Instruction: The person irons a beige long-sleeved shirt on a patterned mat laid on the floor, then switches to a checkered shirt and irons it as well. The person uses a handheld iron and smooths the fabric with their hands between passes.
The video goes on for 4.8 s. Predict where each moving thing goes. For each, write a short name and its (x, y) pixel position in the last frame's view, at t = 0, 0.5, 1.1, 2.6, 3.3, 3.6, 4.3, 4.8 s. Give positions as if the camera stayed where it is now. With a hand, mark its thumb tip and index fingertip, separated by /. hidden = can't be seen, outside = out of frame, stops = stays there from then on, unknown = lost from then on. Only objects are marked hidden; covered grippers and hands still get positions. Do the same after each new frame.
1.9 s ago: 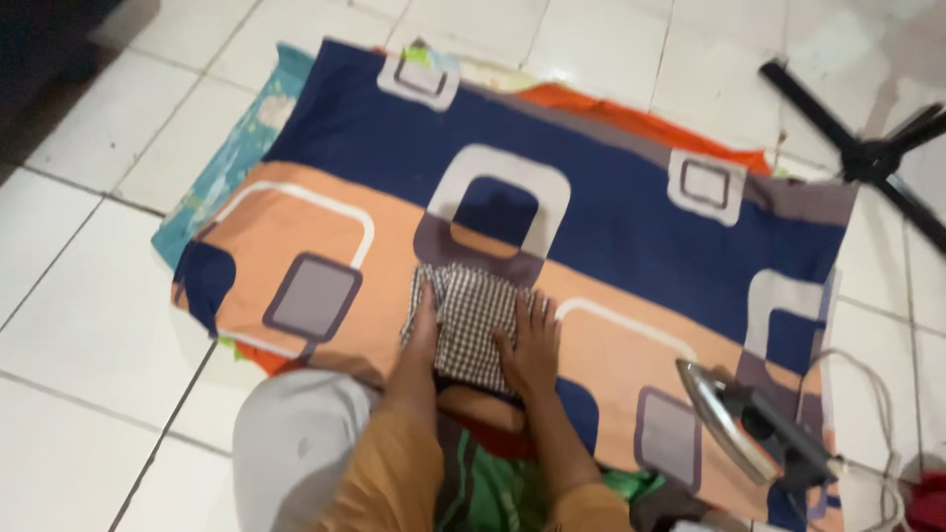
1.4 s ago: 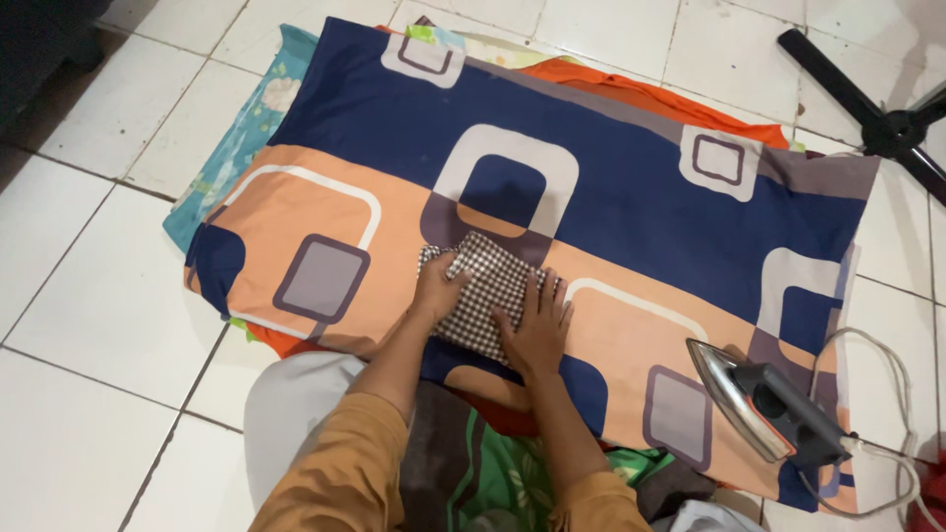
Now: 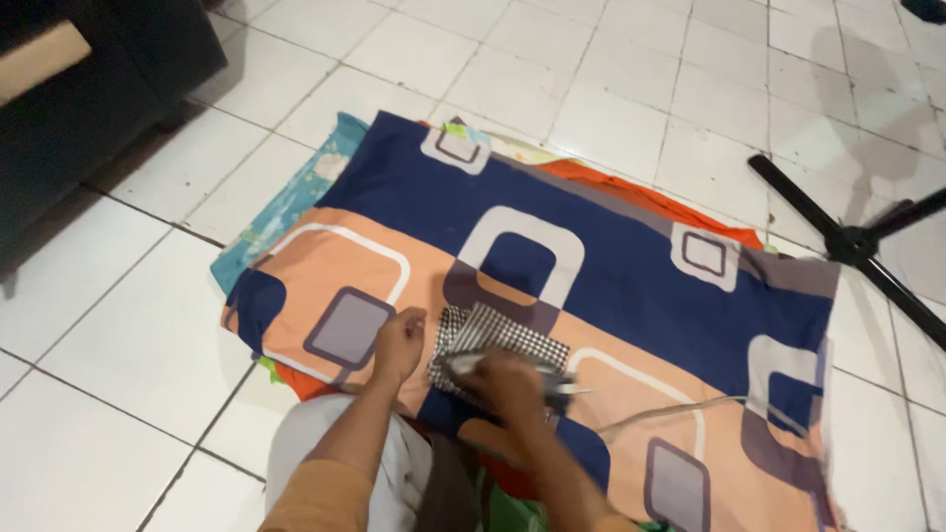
folded checkered shirt: (498, 352) (498, 352) (498, 352) (528, 354) stops
corded clothes iron: (507, 378) (533, 392) (533, 328) (690, 429) (584, 381) (536, 350) (576, 335) (766, 468)
left hand: (421, 319)/(424, 309) (433, 338)/(422, 333) (445, 367)/(431, 347) (482, 337)/(483, 322) (469, 335)/(465, 333) (465, 334)/(461, 336) (466, 335)/(460, 339) (470, 336)/(458, 346)
right hand: (460, 372)/(486, 360) (496, 383)/(525, 376) (503, 311)/(522, 307) (605, 394)/(597, 382) (559, 366)/(585, 363) (505, 332)/(533, 333) (549, 317)/(578, 318) (743, 446)/(772, 444)

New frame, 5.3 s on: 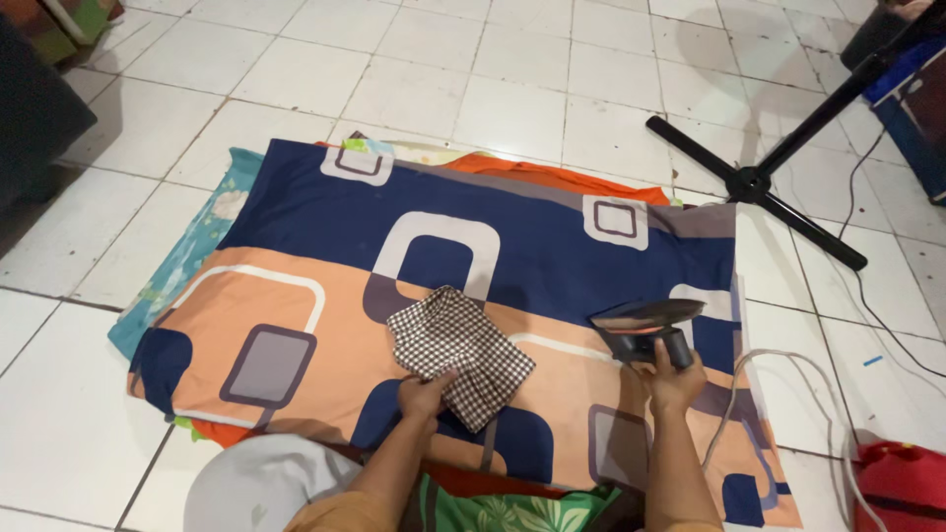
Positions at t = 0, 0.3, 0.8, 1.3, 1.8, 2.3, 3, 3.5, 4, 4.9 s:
folded checkered shirt: (458, 353) (452, 351) (453, 364) (453, 372) (461, 378) (566, 415) (711, 506) outside outside outside
left hand: (454, 372)/(443, 371) (449, 369)/(439, 360) (450, 384)/(445, 367) (448, 390)/(447, 371) (458, 391)/(459, 372) (537, 435)/(546, 388) (647, 477)/(670, 423) outside outside outside
right hand: (656, 336)/(666, 341) (645, 343)/(667, 348) (642, 343)/(669, 340) (635, 365)/(703, 361) (620, 382)/(624, 386) (647, 405)/(598, 394) outside/(742, 486) outside outside outside

